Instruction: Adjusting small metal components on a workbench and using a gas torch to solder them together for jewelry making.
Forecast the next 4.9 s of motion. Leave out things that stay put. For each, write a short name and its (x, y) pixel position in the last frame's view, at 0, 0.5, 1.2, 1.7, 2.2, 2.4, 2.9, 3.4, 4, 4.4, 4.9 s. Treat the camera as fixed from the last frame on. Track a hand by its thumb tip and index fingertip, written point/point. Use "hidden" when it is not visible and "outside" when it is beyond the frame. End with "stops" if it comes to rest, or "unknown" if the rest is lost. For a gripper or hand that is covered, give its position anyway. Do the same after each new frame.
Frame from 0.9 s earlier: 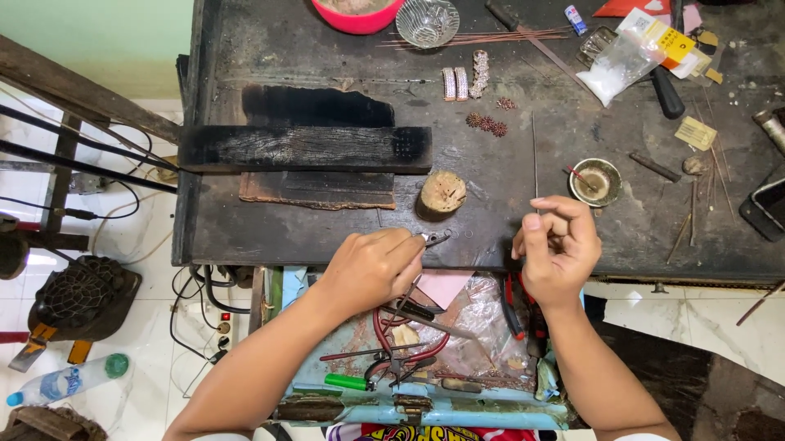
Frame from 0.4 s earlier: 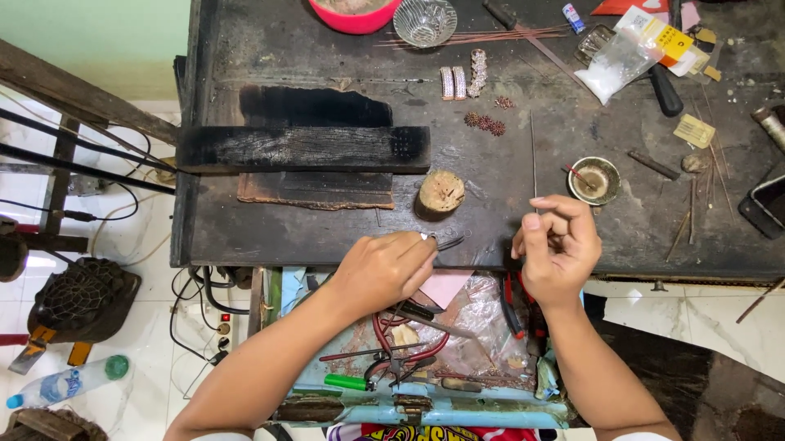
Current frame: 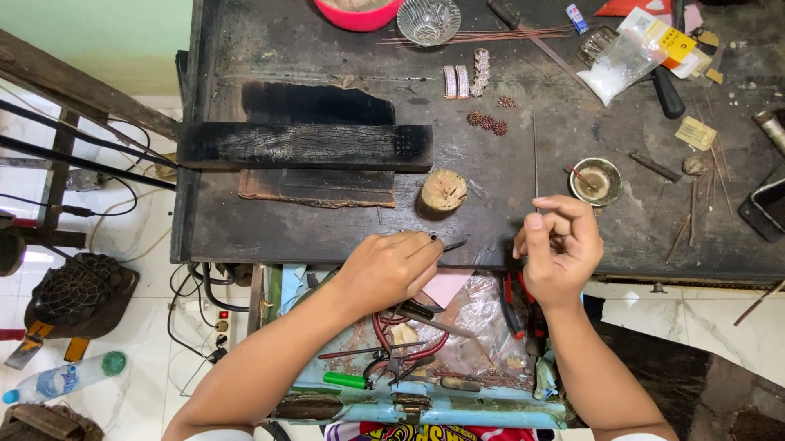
metal tweezers: (443, 250) (400, 246) (402, 248) (417, 242) (430, 247) (431, 246) (406, 250) (401, 247) (411, 243) (415, 239) (382, 220)
left hand: (435, 256)/(436, 254) (395, 250)/(388, 253) (399, 249)/(392, 253) (415, 244)/(415, 244) (424, 254)/(425, 251) (426, 253)/(427, 250) (402, 256)/(400, 257) (396, 250)/(387, 258) (407, 245)/(408, 246) (409, 243)/(410, 243) (384, 225)/(385, 228)
right hand: (537, 213)/(537, 206) (537, 212)/(536, 206) (537, 212)/(536, 206) (536, 212)/(535, 206) (537, 213)/(536, 207) (538, 213)/(537, 206) (539, 212)/(538, 206) (535, 211)/(535, 205) (537, 213)/(535, 206) (505, 215)/(507, 214) (446, 262)/(444, 228)

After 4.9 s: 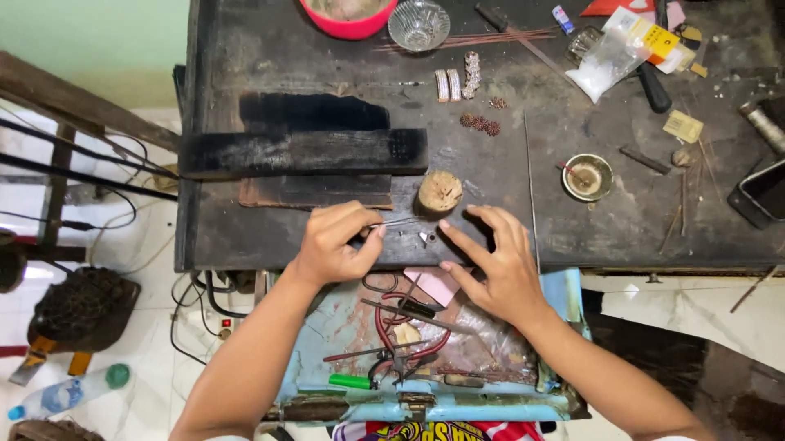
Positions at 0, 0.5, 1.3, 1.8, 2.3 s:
metal tweezers: (381, 224) (381, 226) (333, 235) stops
left hand: (383, 229)/(385, 231) (383, 227)/(385, 229) (324, 240)/(324, 237) (396, 279)/(399, 269) (412, 256)/(420, 256)
right hand: (445, 263)/(442, 230) (438, 267)/(441, 229) (455, 246)/(452, 230) (464, 241)/(466, 239) (513, 218)/(510, 217)

